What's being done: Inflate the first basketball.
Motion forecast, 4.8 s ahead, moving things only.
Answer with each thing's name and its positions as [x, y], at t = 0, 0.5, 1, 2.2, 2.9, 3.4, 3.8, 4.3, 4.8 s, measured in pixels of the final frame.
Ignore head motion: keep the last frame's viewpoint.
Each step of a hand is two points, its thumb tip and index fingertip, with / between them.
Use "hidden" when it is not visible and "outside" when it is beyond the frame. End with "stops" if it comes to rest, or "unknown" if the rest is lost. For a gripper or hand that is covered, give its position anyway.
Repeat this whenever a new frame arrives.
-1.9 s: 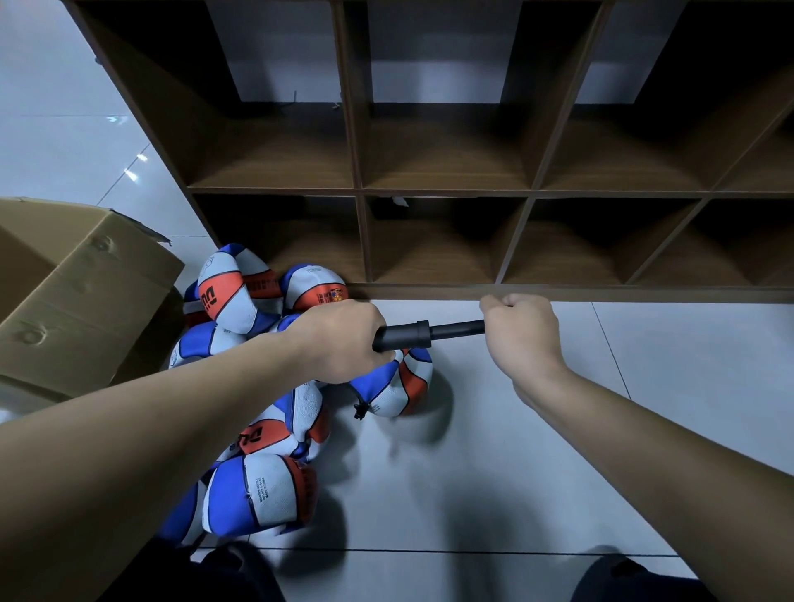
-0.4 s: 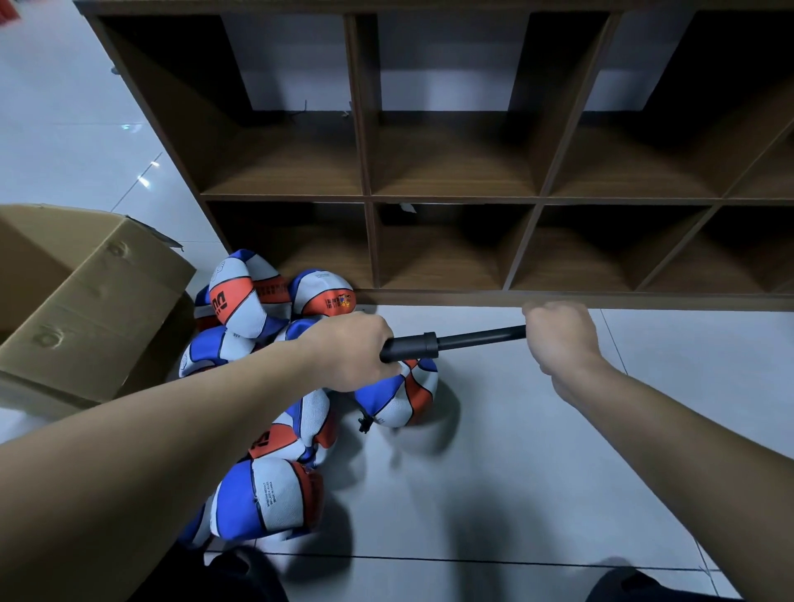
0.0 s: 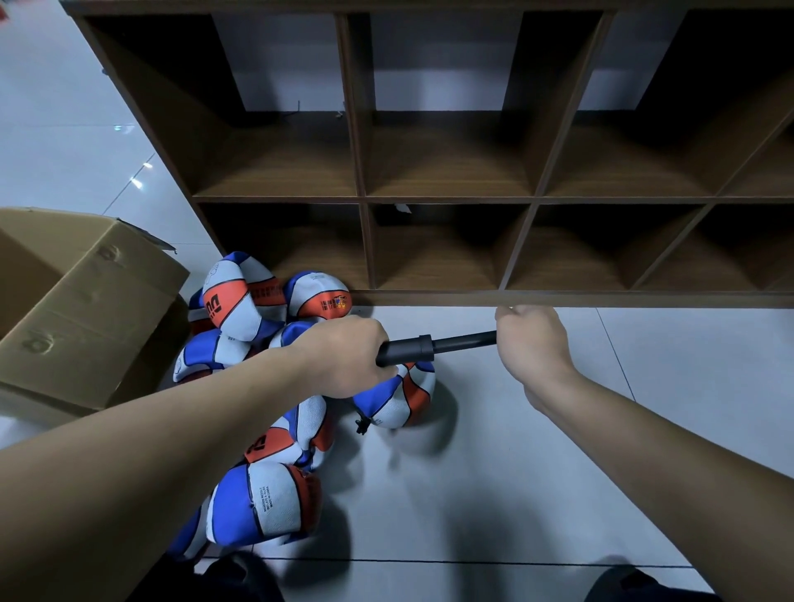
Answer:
black hand pump: [402, 351] [412, 360] [417, 358] [411, 352] [421, 353] [401, 352] [406, 354] [414, 362] [414, 346]
left hand: [394, 363]/[369, 367] [406, 371]/[380, 374] [413, 370]/[388, 372] [401, 362]/[377, 364] [415, 369]/[389, 368] [389, 367]/[366, 367] [398, 366]/[373, 368] [415, 375]/[382, 373] [409, 362]/[382, 362]
right hand: [511, 319]/[522, 332] [473, 325]/[482, 352] [465, 321]/[473, 350] [491, 315]/[498, 342] [467, 325]/[482, 347] [524, 323]/[536, 329] [498, 329]/[511, 340] [462, 333]/[473, 358] [472, 308]/[488, 339]

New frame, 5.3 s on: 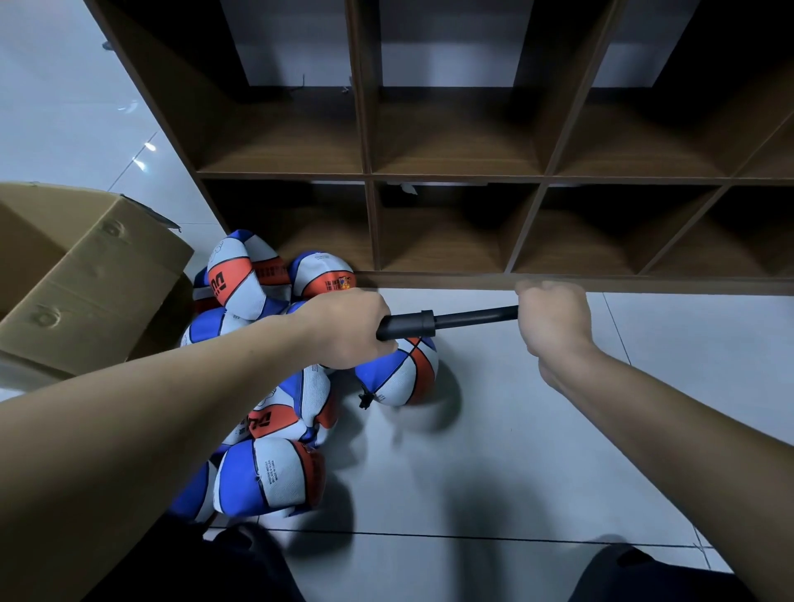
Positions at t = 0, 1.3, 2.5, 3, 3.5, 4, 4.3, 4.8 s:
black hand pump: [403, 325] [422, 336] [418, 340] [422, 341] [412, 329] [416, 329] [420, 334] [424, 341]
left hand: [391, 338]/[368, 339] [414, 349]/[389, 348] [408, 350]/[385, 353] [417, 353]/[392, 355] [401, 344]/[377, 345] [405, 338]/[380, 344] [411, 344]/[387, 349] [419, 353]/[395, 354]
right hand: [527, 297]/[545, 304] [462, 298]/[481, 331] [481, 300]/[487, 331] [467, 306]/[480, 336] [542, 291]/[558, 302] [515, 293]/[528, 310] [487, 291]/[493, 323] [467, 305]/[480, 334]

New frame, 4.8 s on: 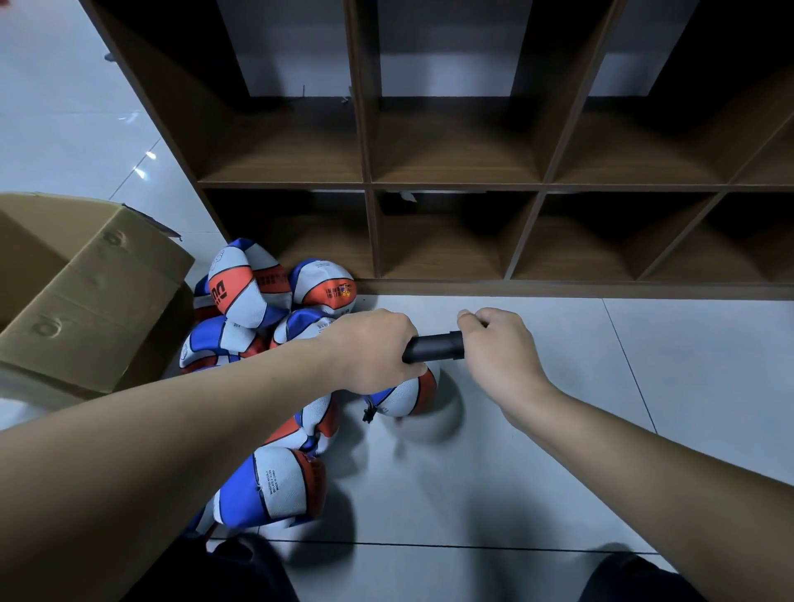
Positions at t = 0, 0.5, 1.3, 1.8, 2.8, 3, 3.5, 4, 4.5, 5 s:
black hand pump: [426, 349] [415, 342] [425, 351] [425, 350] [416, 337] [424, 339] [426, 344] [414, 332] [416, 331] [430, 342]
left hand: [421, 362]/[396, 362] [402, 356]/[379, 355] [414, 358]/[395, 363] [418, 357]/[396, 360] [405, 342]/[381, 350] [416, 347]/[390, 353] [418, 352]/[393, 356] [399, 347]/[379, 348] [403, 340]/[381, 348] [421, 348]/[393, 355]
right hand: [467, 313]/[481, 342] [539, 306]/[554, 315] [494, 306]/[501, 339] [471, 313]/[482, 344] [516, 293]/[518, 324] [503, 288]/[505, 328] [471, 303]/[481, 340] [542, 289]/[557, 304] [526, 289]/[543, 312] [482, 296]/[486, 334]

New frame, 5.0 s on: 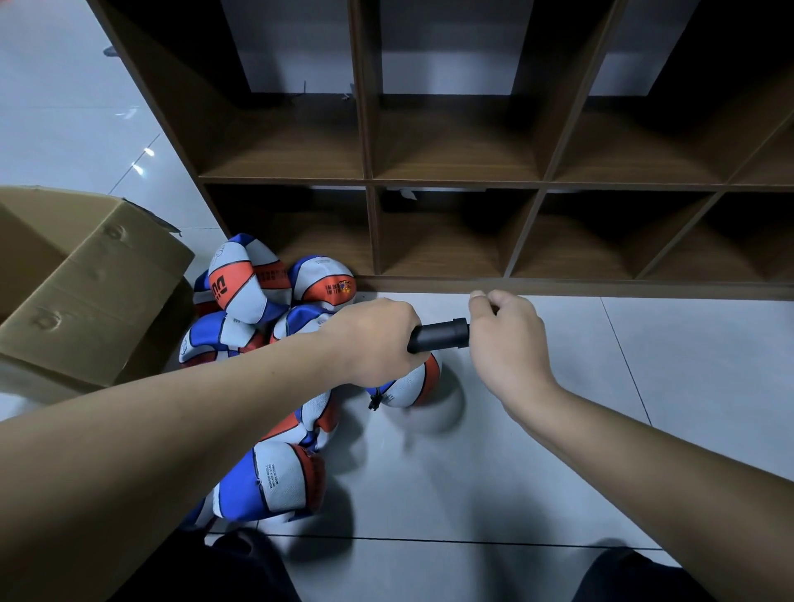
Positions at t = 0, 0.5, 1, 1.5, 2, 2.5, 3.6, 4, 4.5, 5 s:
black hand pump: [431, 336] [429, 332] [409, 326] [421, 330] [425, 341] [407, 322] [429, 340] [428, 331] [411, 328] [425, 331]
left hand: [421, 342]/[394, 350] [421, 340]/[396, 345] [391, 332]/[376, 337] [412, 336]/[384, 343] [419, 347]/[391, 351] [396, 337]/[372, 339] [428, 350]/[393, 355] [420, 344]/[392, 347] [399, 338]/[376, 342] [417, 339]/[389, 346]
right hand: [483, 291]/[487, 329] [475, 296]/[486, 327] [538, 297]/[553, 310] [495, 291]/[494, 323] [470, 306]/[477, 340] [529, 280]/[542, 297] [476, 298]/[479, 334] [482, 288]/[493, 330] [540, 283]/[554, 305] [483, 284]/[482, 318]

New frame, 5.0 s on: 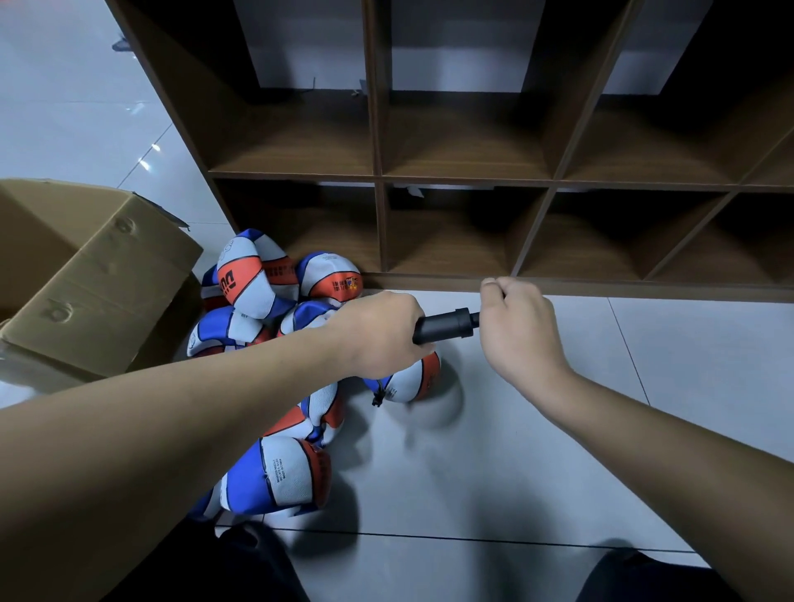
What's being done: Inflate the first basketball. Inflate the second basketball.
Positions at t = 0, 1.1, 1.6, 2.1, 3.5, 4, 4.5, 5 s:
black hand pump: [435, 328] [411, 318] [409, 315] [376, 305] [409, 366] [413, 360] [356, 283] [326, 273]
blue, white and orange basketball: [402, 365] [402, 365] [402, 365] [402, 365] [431, 399] [434, 404] [468, 329] [478, 290]
left hand: [427, 336]/[399, 342] [400, 335]/[376, 338] [397, 326]/[376, 334] [372, 324]/[349, 329] [428, 389]/[397, 393] [405, 390]/[402, 387] [366, 322]/[349, 316] [332, 307]/[324, 301]
right hand: [494, 281]/[494, 316] [528, 251]/[545, 279] [483, 259]/[491, 291] [387, 238]/[400, 284] [413, 419]/[431, 353] [412, 433]/[428, 360] [443, 361]/[476, 299] [463, 306]/[487, 267]

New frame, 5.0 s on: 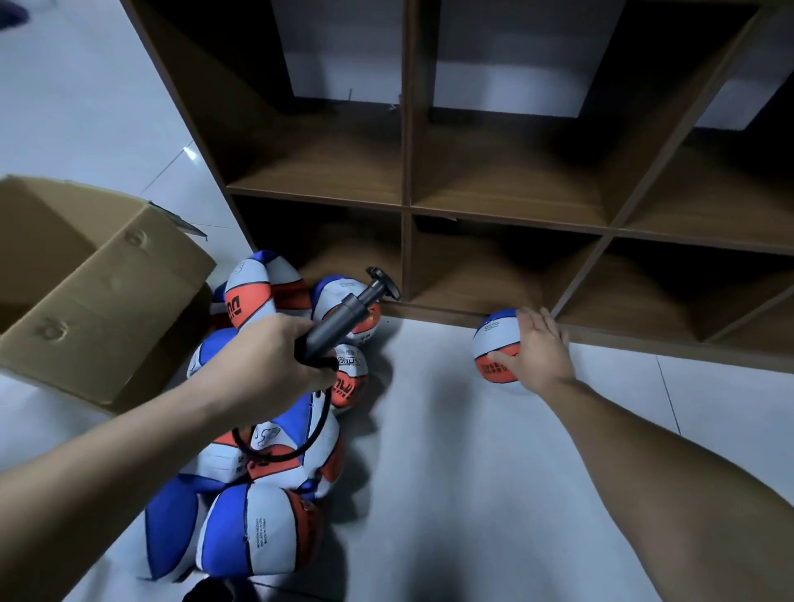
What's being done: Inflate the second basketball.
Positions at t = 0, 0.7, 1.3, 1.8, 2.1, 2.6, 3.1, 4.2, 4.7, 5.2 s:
black hand pump: [331, 329] [208, 314] [122, 308] [182, 269] [254, 305] [281, 311] [358, 359] [370, 332] [399, 363] [386, 343]
blue, white and orange basketball: [509, 346] [447, 349] stops
deflated blue, white and orange basketball: [251, 295] [251, 295] [250, 305] [295, 348] [343, 376] [358, 425] [421, 455] [431, 414] [435, 425] [436, 430]
left hand: [335, 369]/[325, 362] [238, 400]/[233, 375] [117, 355]/[108, 348] [196, 308]/[191, 304] [279, 341]/[282, 333] [313, 348]/[336, 336] [390, 401]/[395, 381] [382, 372]/[378, 365] [385, 385]/[371, 386] [401, 375]/[379, 371]
right hand: [489, 357]/[521, 315] [313, 306]/[340, 285] [224, 287]/[260, 285] [302, 370]/[305, 331] [367, 410]/[361, 384] [332, 426]/[370, 373] [393, 458]/[431, 368] [425, 415]/[442, 353] [423, 418]/[428, 358] [419, 401]/[435, 386]

